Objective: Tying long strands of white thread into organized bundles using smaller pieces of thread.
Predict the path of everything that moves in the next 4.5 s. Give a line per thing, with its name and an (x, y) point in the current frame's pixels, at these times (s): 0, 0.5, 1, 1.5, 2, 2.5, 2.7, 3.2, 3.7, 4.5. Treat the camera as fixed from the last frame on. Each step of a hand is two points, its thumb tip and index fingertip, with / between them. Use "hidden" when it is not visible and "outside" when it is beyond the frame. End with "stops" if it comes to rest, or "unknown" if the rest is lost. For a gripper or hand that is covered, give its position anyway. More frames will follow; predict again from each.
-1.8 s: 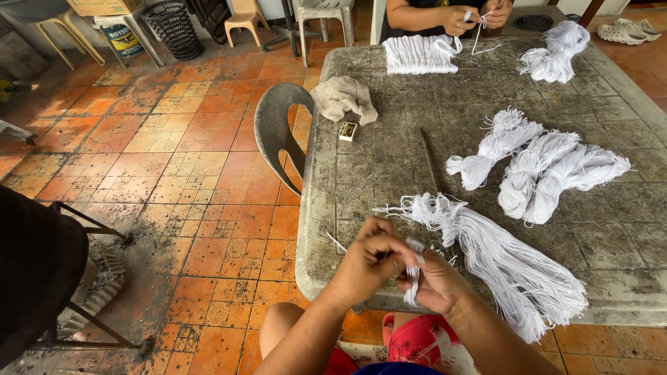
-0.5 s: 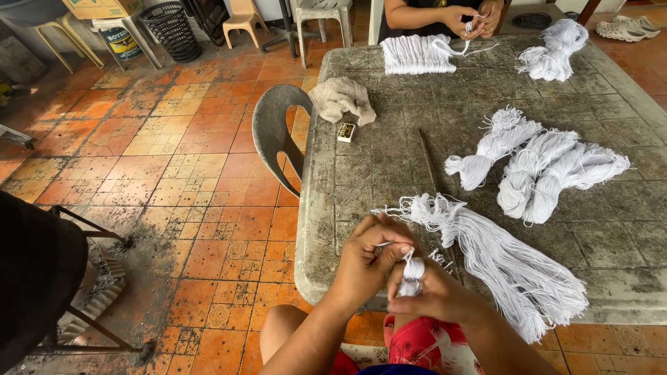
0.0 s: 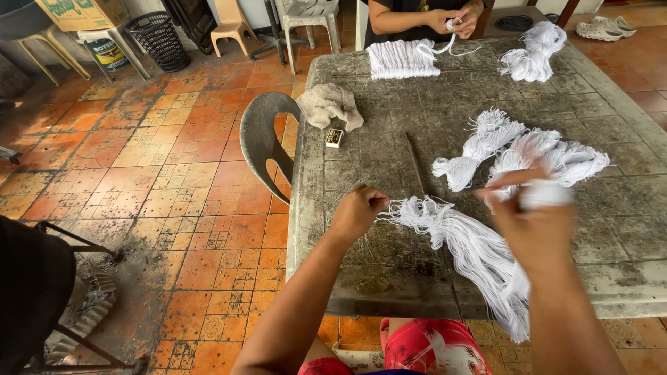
bunch of knotted white thread loops: (542, 198) (438, 199) (442, 184) (404, 255) (454, 267) (456, 268) (455, 267) (455, 267) (477, 252) (432, 245)
single white thread piece: hidden (363, 192) (215, 220) (370, 229) (369, 258) (371, 259) (372, 258) (384, 252) (376, 215) (390, 240)
left hand: (384, 202)/(386, 204) (327, 177)/(334, 175) (126, 176)/(136, 175) (354, 208)/(355, 208) (308, 227)/(312, 221) (303, 254)/(302, 253) (308, 249)/(302, 252) (346, 228)/(343, 227) (315, 219)/(312, 213) (388, 242)/(389, 242)
right hand: (480, 192)/(494, 190) (430, 212)/(427, 206) (413, 214)/(424, 164) (381, 250)/(374, 247) (447, 247)/(444, 247) (449, 246)/(448, 246) (449, 245)/(447, 245) (448, 246)/(444, 246) (477, 225)/(475, 222) (399, 240)/(394, 233)

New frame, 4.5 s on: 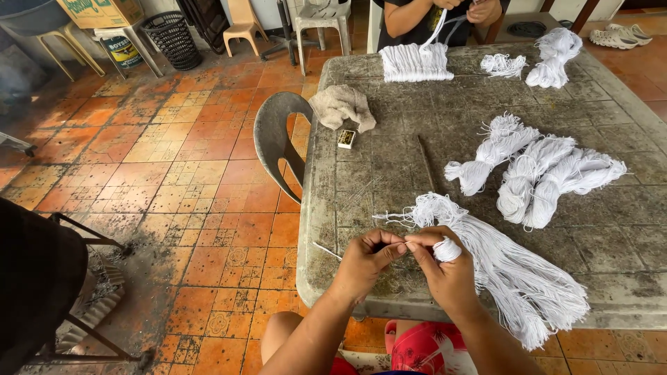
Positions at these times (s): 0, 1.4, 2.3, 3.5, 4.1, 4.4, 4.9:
bunch of knotted white thread loops: (447, 250) (443, 264) (538, 191) (431, 201) (470, 263) (477, 271) (465, 269)
small tangled bundle of short white threads: (432, 210) (432, 210) (448, 213) (426, 198) stops
single white thread piece: hidden hidden hidden (250, 203) (386, 236) (389, 240) (382, 240)
left hand: (403, 246)/(403, 246) (406, 251)/(406, 252) (431, 216)/(441, 215) (295, 182)/(296, 192) (335, 217)/(337, 218) (334, 225)/(334, 224) (332, 227)/(329, 225)
right hand: (414, 244)/(409, 237) (436, 245)/(423, 253) (494, 195)/(503, 189) (408, 216)/(399, 191) (459, 249)/(456, 247) (470, 254)/(462, 257) (454, 252)/(450, 252)

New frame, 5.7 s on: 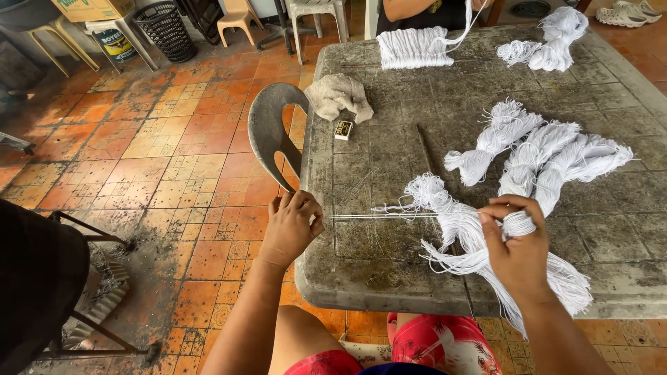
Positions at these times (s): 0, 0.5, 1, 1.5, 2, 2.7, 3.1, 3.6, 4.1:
bunch of knotted white thread loops: (490, 248) (444, 250) (426, 261) (444, 242) (451, 243) (522, 235) (449, 192) (453, 187) (442, 186)
small tangled bundle of short white threads: (428, 194) (428, 194) (428, 194) (428, 194) (428, 194) (428, 194) (428, 193) (413, 203) (407, 207)
single white thread piece: (386, 216) (402, 241) (402, 249) (407, 238) (408, 237) (437, 214) hidden hidden hidden
left hand: (317, 219)/(314, 220) (420, 246)/(418, 231) (413, 255)/(414, 252) (399, 238)/(400, 237) (404, 244)/(402, 241) (400, 217)/(401, 216) (404, 200)/(400, 196) (213, 177)/(222, 181) (283, 202)/(287, 200)
right hand: (485, 214)/(484, 212) (415, 240)/(410, 236) (412, 253)/(405, 248) (413, 236)/(409, 235) (418, 236)/(414, 237) (577, 192)/(586, 187) (439, 211)/(430, 185) (433, 200)/(439, 192) (428, 196)/(417, 186)

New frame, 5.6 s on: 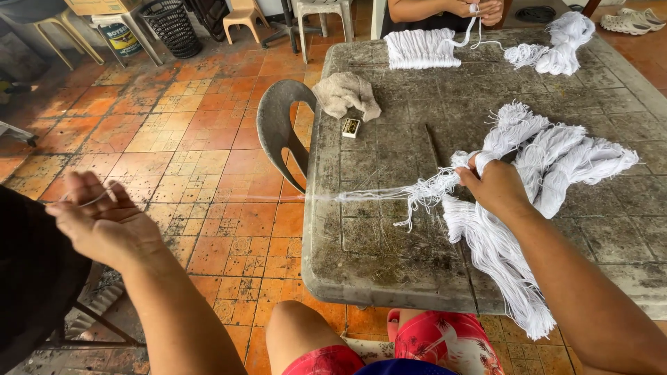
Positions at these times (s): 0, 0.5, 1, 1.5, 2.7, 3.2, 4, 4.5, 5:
bunch of knotted white thread loops: (483, 162) (436, 145) (437, 226) (456, 228) (495, 245) (495, 258) (432, 256) stops
small tangled bundle of short white threads: (432, 187) (394, 159) (388, 170) stops
single white thread piece: (208, 198) (326, 188) (379, 217) (404, 225) (409, 242) (409, 241) (355, 251) (399, 255) (392, 247)
left hand: (50, 207)/(66, 183) (309, 163)/(315, 165) (355, 201)/(354, 199) (379, 233)/(383, 237) (359, 236)/(352, 238) (368, 240)/(363, 236) (403, 259)/(410, 240) (401, 259)/(401, 260) (389, 246)/(388, 245)
right hand: (458, 169)/(467, 176) (402, 170)/(411, 141) (412, 233)/(407, 233) (437, 225)/(434, 222) (484, 231)/(482, 230) (497, 233)/(496, 234) (400, 267)/(411, 259) (417, 252)/(409, 255) (404, 253)/(399, 251)

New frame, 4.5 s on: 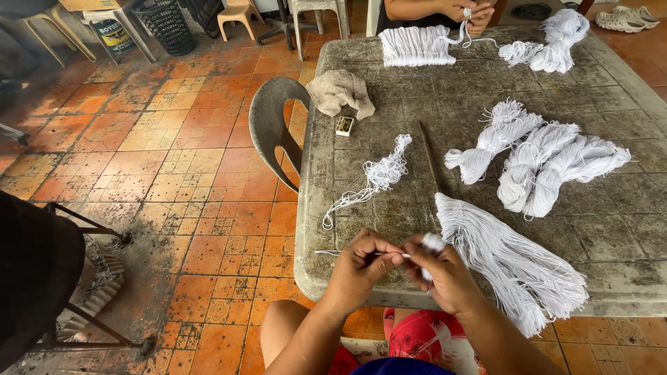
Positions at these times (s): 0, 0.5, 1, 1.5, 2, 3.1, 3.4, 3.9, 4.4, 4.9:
bunch of knotted white thread loops: (430, 252) (428, 250) (435, 248) (417, 262) (489, 228) (433, 154) (423, 177) (451, 235) (464, 241) (465, 237)
small tangled bundle of short white threads: (386, 171) (386, 171) (386, 171) (386, 171) (386, 171) (404, 170) stops
single white thread piece: (396, 254) (389, 246) (393, 248) (402, 248) (392, 217) hidden hidden hidden hidden hidden
single white thread piece: hidden hidden hidden hidden hidden (215, 204) (354, 192) (388, 226) (393, 233) (387, 226)
left hand: (398, 259)/(398, 259) (386, 246)/(385, 244) (388, 251)/(388, 254) (391, 253)/(392, 253) (339, 221)/(347, 218) (101, 186)/(108, 192) (343, 213)/(344, 211) (352, 220)/(352, 216) (349, 220)/(349, 219) (334, 223)/(332, 218)
right hand: (413, 251)/(405, 254) (400, 252)/(395, 250) (400, 247)/(405, 242) (425, 237)/(400, 225) (507, 191)/(497, 175) (419, 170)/(414, 154) (401, 197)/(389, 180) (435, 230)/(432, 227) (455, 234)/(453, 231) (455, 231)/(450, 228)

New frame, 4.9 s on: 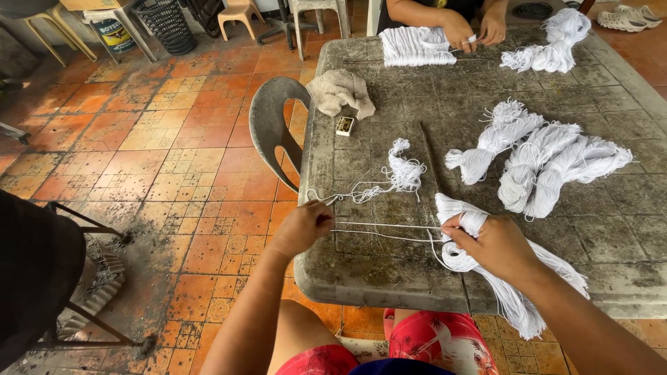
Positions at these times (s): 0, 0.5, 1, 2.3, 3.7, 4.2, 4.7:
bunch of knotted white thread loops: (464, 240) (442, 244) (468, 245) (408, 265) (413, 257) (513, 204) (387, 193)
single white thread piece: (386, 228) (369, 236) (378, 230) (332, 240) (394, 237) (434, 215) hidden
left hand: (332, 225)/(330, 219) (313, 233)/(309, 233) (319, 237)/(309, 211) (402, 257)/(405, 250) (387, 238)/(387, 237) (356, 225)/(363, 226) (368, 188)/(373, 187)
right hand: (454, 234)/(449, 230) (428, 248)/(426, 248) (457, 233)/(447, 240) (393, 252)/(379, 241) (418, 237)/(408, 234) (587, 150)/(597, 122) (364, 219)/(361, 182)

